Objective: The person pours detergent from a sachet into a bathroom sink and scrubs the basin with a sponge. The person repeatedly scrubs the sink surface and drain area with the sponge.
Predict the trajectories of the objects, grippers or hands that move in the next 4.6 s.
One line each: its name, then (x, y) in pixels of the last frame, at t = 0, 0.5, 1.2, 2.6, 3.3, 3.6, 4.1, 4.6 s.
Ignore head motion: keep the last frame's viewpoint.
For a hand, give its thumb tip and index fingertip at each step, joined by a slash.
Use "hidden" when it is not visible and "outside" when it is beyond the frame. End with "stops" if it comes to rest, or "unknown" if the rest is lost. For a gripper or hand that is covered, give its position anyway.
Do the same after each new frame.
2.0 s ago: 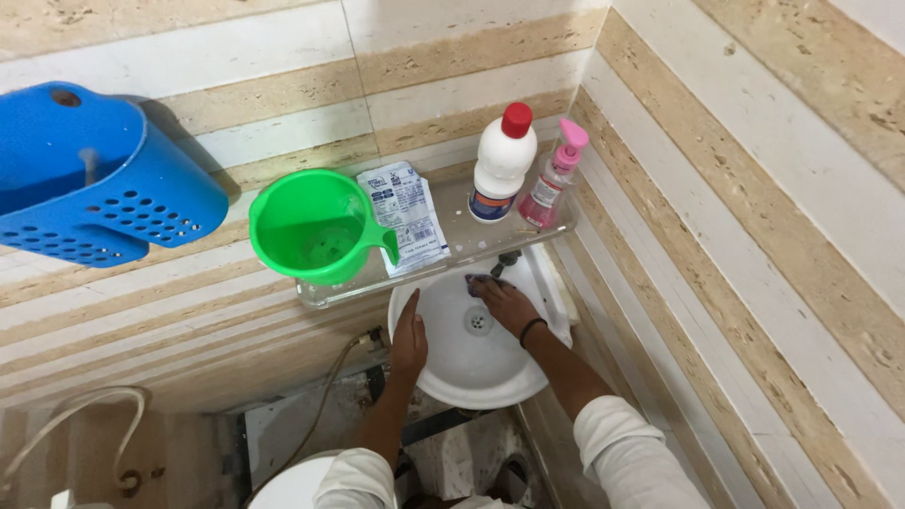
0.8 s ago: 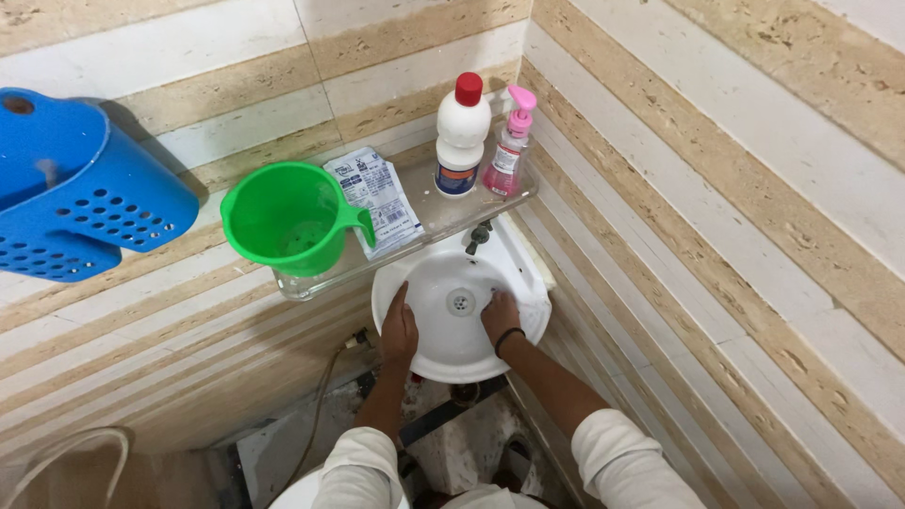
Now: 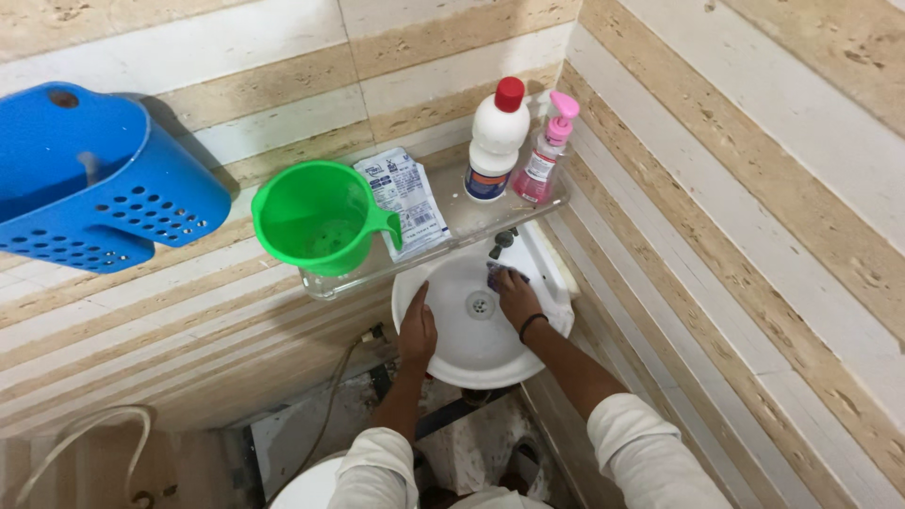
purple scrub sponge: (499, 276) (522, 307) (525, 304) (530, 317) (527, 286) (517, 270) (509, 258) (519, 278)
left hand: (424, 306)/(424, 283) (426, 307)/(427, 285) (428, 309)/(432, 287) (448, 323)/(452, 303) (437, 313)/(441, 292) (426, 306)/(430, 286) (422, 309)/(426, 289) (426, 313)/(430, 292)
right hand: (507, 297)/(507, 281) (510, 329)/(517, 326) (521, 331)/(524, 323) (532, 341)/(535, 313) (537, 308)/(530, 278) (525, 291)/(520, 264) (513, 273)/(512, 244) (524, 294)/(523, 266)

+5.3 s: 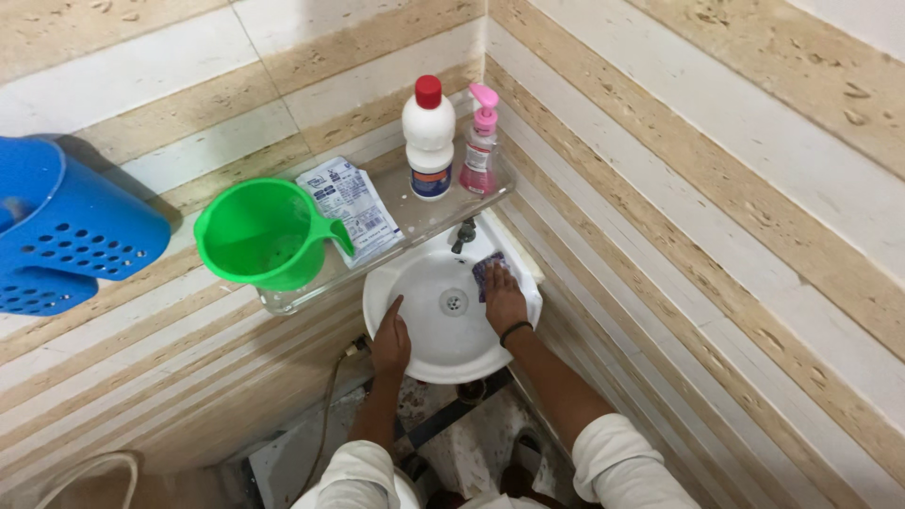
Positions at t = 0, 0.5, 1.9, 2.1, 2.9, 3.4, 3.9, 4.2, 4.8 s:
purple scrub sponge: (488, 273) (471, 249) (482, 267) (476, 260) (450, 259) (444, 259) (451, 257) (464, 260) (463, 263)
right hand: (495, 292)/(492, 263) (475, 264)/(476, 236) (489, 284)/(488, 257) (485, 277)/(482, 250) (464, 275)/(455, 253) (454, 273)/(444, 248) (462, 272)/(454, 251) (474, 280)/(467, 257) (475, 277)/(462, 256)

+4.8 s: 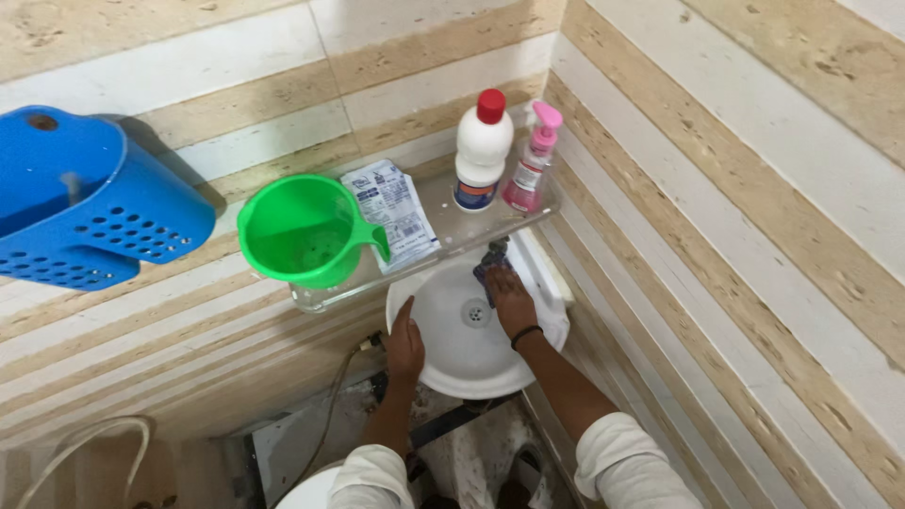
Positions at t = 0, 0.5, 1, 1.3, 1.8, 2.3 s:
purple scrub sponge: (491, 277) (454, 279) (440, 284) (416, 302) (401, 308) (406, 303)
left hand: (409, 323)/(410, 300) (410, 320)/(410, 298) (408, 317)/(407, 296) (406, 320)/(404, 296) (380, 331)/(376, 309) (373, 330)/(373, 307)
right hand: (501, 293)/(491, 270) (467, 286)/(454, 265) (453, 293)/(441, 271) (429, 309)/(414, 290) (418, 328)/(399, 309) (416, 307)/(405, 294)

